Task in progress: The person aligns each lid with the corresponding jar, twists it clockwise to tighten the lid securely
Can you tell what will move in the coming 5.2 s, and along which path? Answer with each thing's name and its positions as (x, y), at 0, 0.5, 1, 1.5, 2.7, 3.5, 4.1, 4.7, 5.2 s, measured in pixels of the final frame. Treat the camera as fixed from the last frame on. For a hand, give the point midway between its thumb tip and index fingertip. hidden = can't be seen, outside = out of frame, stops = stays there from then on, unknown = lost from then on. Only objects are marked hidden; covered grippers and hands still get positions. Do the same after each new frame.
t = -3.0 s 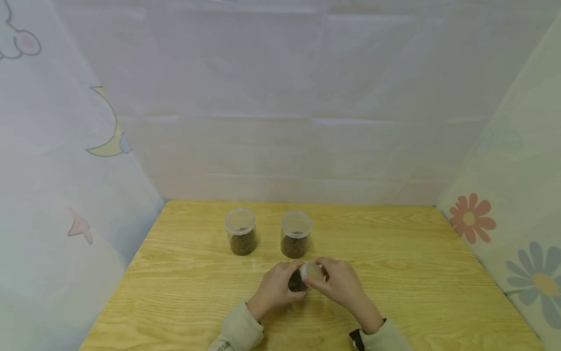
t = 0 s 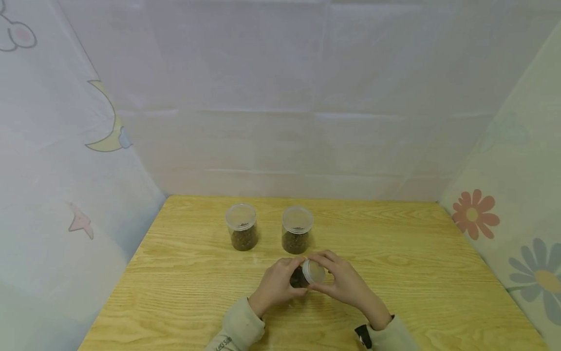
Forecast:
small clear jar with dark contents: (302, 276) (301, 275) (301, 274) (301, 273) (301, 272) (305, 270) (308, 270) (317, 267) (323, 262)
small translucent round lid: (315, 271) (315, 271) (314, 269) (314, 267) (313, 266) (312, 262) (311, 261) (321, 259) (327, 254)
left hand: (313, 277) (313, 277) (313, 277) (312, 275) (311, 273) (315, 271) (319, 270) (329, 267) (334, 262)
right hand: (313, 275) (314, 272) (314, 270) (314, 269) (333, 266) (351, 275) (353, 275) (357, 277) (360, 278)

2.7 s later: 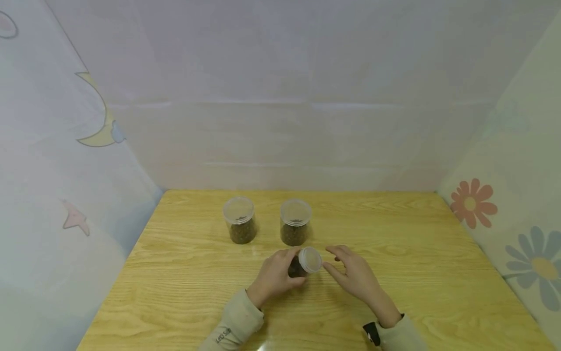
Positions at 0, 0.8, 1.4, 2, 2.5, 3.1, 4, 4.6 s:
small clear jar with dark contents: (300, 265) (304, 263) (306, 262) (316, 260) (322, 255) (329, 246) (336, 235) (340, 229)
small translucent round lid: (311, 259) (311, 255) (310, 254) (320, 251) (326, 247) (333, 237) (339, 227) (343, 220)
left hand: (309, 266) (313, 264) (318, 262) (327, 260) (333, 254) (339, 246) (346, 233) (350, 226)
right hand: (331, 259) (349, 267) (351, 267) (355, 269) (359, 270) stops

